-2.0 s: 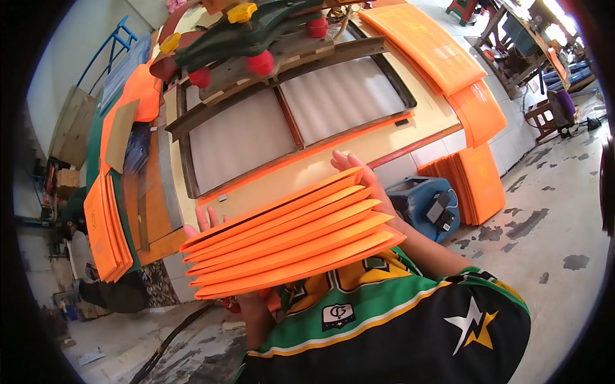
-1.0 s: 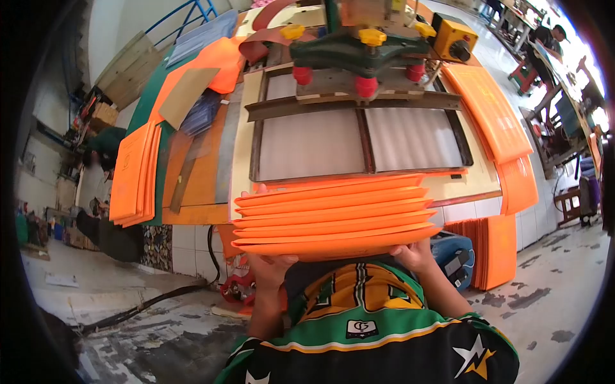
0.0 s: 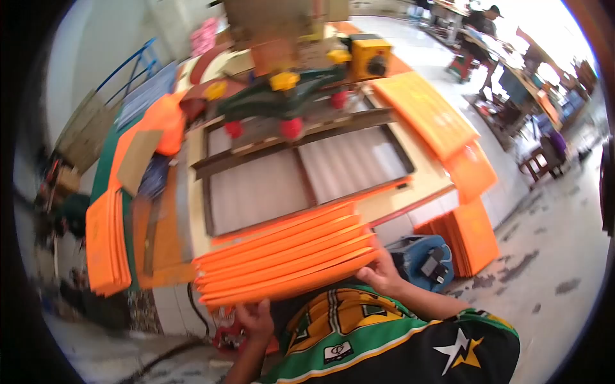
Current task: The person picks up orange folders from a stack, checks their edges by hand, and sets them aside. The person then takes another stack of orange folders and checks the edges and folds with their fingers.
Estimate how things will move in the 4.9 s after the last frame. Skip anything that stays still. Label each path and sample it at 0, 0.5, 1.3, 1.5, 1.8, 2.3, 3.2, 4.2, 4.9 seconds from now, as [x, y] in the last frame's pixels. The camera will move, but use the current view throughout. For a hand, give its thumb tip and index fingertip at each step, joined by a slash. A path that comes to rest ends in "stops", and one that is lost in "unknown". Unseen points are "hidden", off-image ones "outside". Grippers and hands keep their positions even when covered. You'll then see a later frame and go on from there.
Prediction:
stack of orange folders: [286, 256] [279, 260] [276, 260] [276, 255] [280, 255] [307, 251] [332, 320] [285, 253] [278, 257]
left hand: [263, 300]/[249, 289] [282, 301]/[273, 289] [282, 300]/[271, 287] [283, 302]/[274, 289] [284, 297]/[276, 289] [293, 297]/[288, 288] [292, 301]/[278, 287] [288, 296]/[279, 286] [270, 309]/[263, 299]
right hand: [359, 272]/[359, 225] [361, 270]/[366, 239] [341, 284]/[353, 238] [341, 283]/[353, 239] [341, 282]/[346, 246] [349, 286]/[348, 271] [357, 275]/[347, 258] [351, 281]/[345, 244] [435, 176]/[441, 170]

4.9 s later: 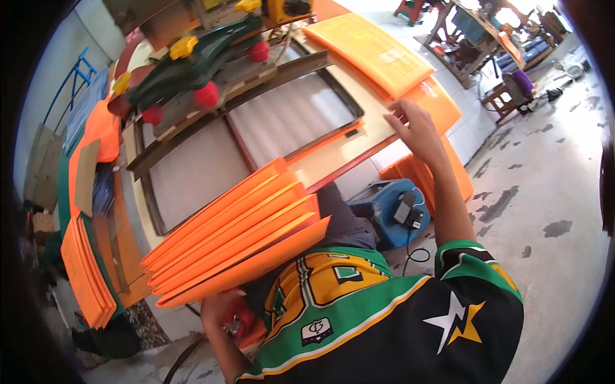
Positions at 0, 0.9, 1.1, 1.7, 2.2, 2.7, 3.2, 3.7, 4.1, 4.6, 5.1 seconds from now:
stack of orange folders: [238, 236] [232, 238] [229, 242] [215, 241] [234, 230] [254, 226] [266, 224] [254, 254] [252, 269] [245, 268] [247, 270]
left hand: [244, 294]/[235, 284] [159, 312]/[149, 267] [183, 322]/[150, 260] [176, 333]/[127, 243] [268, 285]/[202, 204] [267, 278]/[198, 202] [294, 277]/[217, 188] [295, 275]/[235, 215] [277, 282]/[250, 230] [253, 277]/[256, 234] [257, 279]/[255, 231]
right hand: [389, 117]/[395, 110] [385, 105]/[388, 106] [392, 105]/[392, 109] [366, 106]/[365, 99] [328, 114]/[326, 90] [329, 142]/[325, 141] [329, 147]/[321, 135] [332, 156]/[327, 143] [300, 195]/[300, 178] [300, 207]/[302, 194] [299, 217]/[303, 208]

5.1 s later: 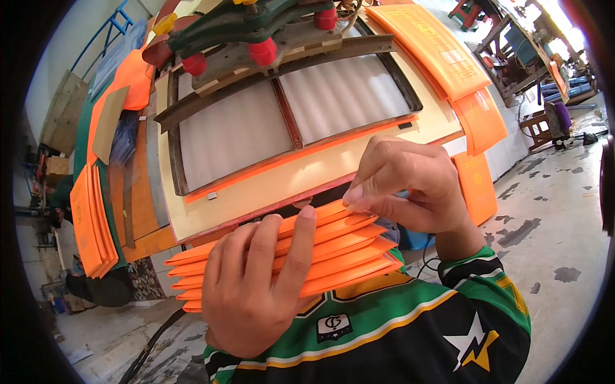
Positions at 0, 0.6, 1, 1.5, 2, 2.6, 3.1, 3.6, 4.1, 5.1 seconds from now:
stack of orange folders: [286, 257] [279, 246] [280, 242] [278, 239] [277, 240] [275, 236] [279, 235] [280, 233] [277, 233] [281, 219]
left hand: [291, 266]/[304, 214] [316, 268]/[297, 197] [326, 264]/[294, 189] [332, 265]/[292, 188] [325, 265]/[297, 188] [331, 264]/[291, 185] [327, 258]/[296, 183] [330, 257]/[297, 183] [331, 254]/[294, 182] [328, 250]/[291, 166]
right hand: [359, 208]/[368, 199] [360, 194]/[365, 185] [349, 195]/[354, 182] [360, 185]/[370, 176] [359, 190]/[368, 188] [360, 200]/[370, 195] [377, 197]/[384, 191] [370, 206]/[378, 198] [376, 215]/[385, 205] [373, 190]/[380, 185]

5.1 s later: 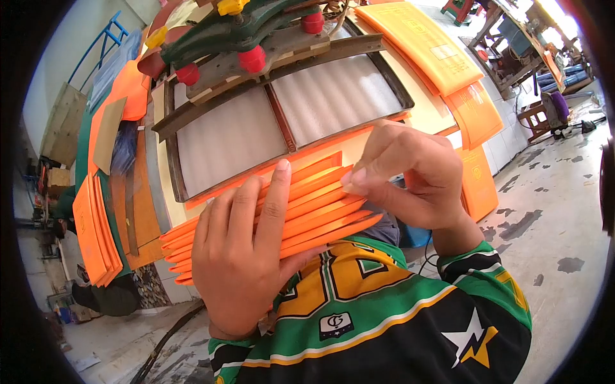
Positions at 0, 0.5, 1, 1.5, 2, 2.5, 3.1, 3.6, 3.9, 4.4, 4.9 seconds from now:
stack of orange folders: [272, 220] [272, 232] [274, 232] [273, 232] [277, 232] [276, 231] [276, 230] stops
left hand: [320, 249]/[280, 169] [322, 251]/[283, 181] [329, 256]/[283, 182] unknown
right hand: [359, 189]/[365, 183] [370, 205]/[379, 196] [372, 215]/[384, 205] [362, 227]/[376, 216] [373, 228]/[383, 216] [366, 227]/[360, 216] [384, 214]/[392, 203] [374, 222]/[381, 212] [370, 222]/[374, 213] [375, 234]/[382, 222] [388, 233]/[392, 223]

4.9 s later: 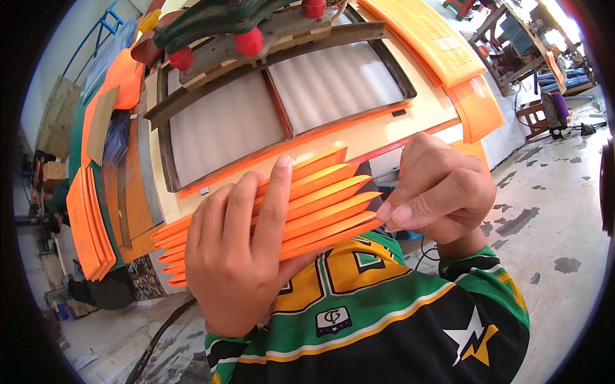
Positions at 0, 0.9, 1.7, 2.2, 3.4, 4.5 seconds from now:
stack of orange folders: [271, 218] [266, 212] [197, 244] [208, 268] [216, 303] [208, 310]
left hand: [327, 244]/[278, 164] [321, 240]/[275, 157] [175, 346]/[97, 247] [217, 307]/[177, 227] [256, 328]/[205, 250] [248, 335]/[202, 251]
right hand: [394, 228]/[399, 217] [376, 222]/[376, 216] [386, 111]/[401, 99] [142, 235]/[147, 220] [186, 275]/[178, 272] [184, 280]/[178, 278]

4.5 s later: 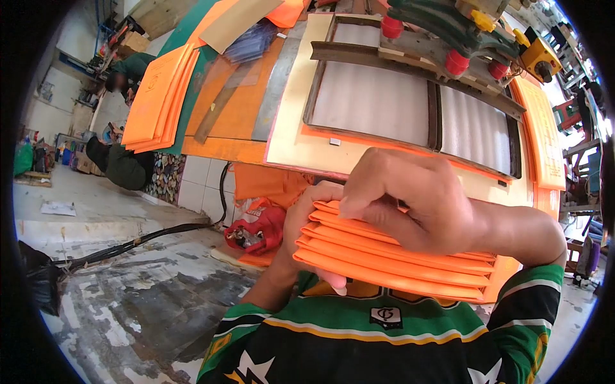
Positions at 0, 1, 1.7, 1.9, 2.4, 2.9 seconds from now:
left hand: [336, 296]/[344, 193] [341, 300]/[347, 199] [343, 274]/[350, 198] [340, 301]/[348, 200] [346, 275]/[351, 196] [346, 293]/[349, 190]
right hand: [360, 212]/[367, 207] [361, 228]/[371, 226] [357, 229]/[359, 229] [355, 234]/[355, 232] [353, 236]/[358, 233] [356, 250]/[359, 243]

